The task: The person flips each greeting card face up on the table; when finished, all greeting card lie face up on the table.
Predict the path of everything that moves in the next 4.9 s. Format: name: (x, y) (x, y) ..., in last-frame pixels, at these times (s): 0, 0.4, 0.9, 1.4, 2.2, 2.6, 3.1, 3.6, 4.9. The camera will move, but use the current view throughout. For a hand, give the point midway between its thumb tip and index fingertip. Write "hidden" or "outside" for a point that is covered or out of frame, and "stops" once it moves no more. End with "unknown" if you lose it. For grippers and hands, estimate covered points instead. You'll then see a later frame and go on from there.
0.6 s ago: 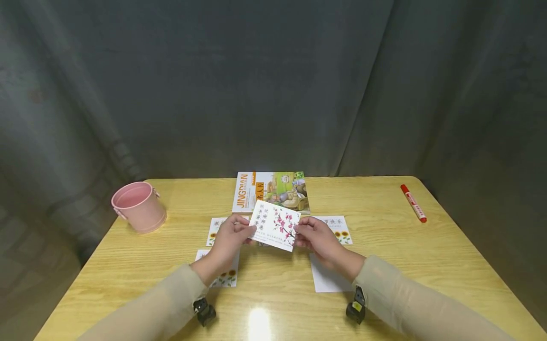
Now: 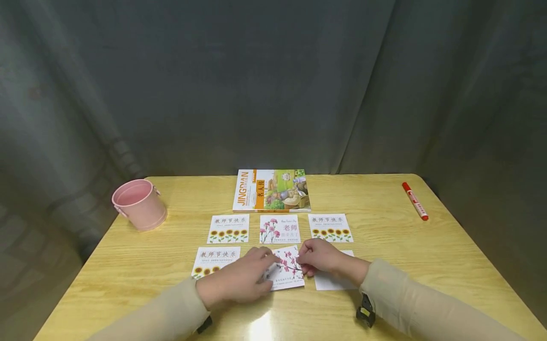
red calligraphy greeting card: (336, 270) (336, 270) (336, 270) (336, 270) (338, 267) (337, 252) (333, 232) (331, 227) (324, 216)
left hand: (278, 273) (285, 285) (283, 286) (321, 271) (334, 289) (323, 257) (313, 234) (312, 225) (302, 217)
right hand: (301, 264) (299, 265) (314, 246) (362, 249) (361, 255) (358, 246) (359, 229) (358, 228) (348, 227)

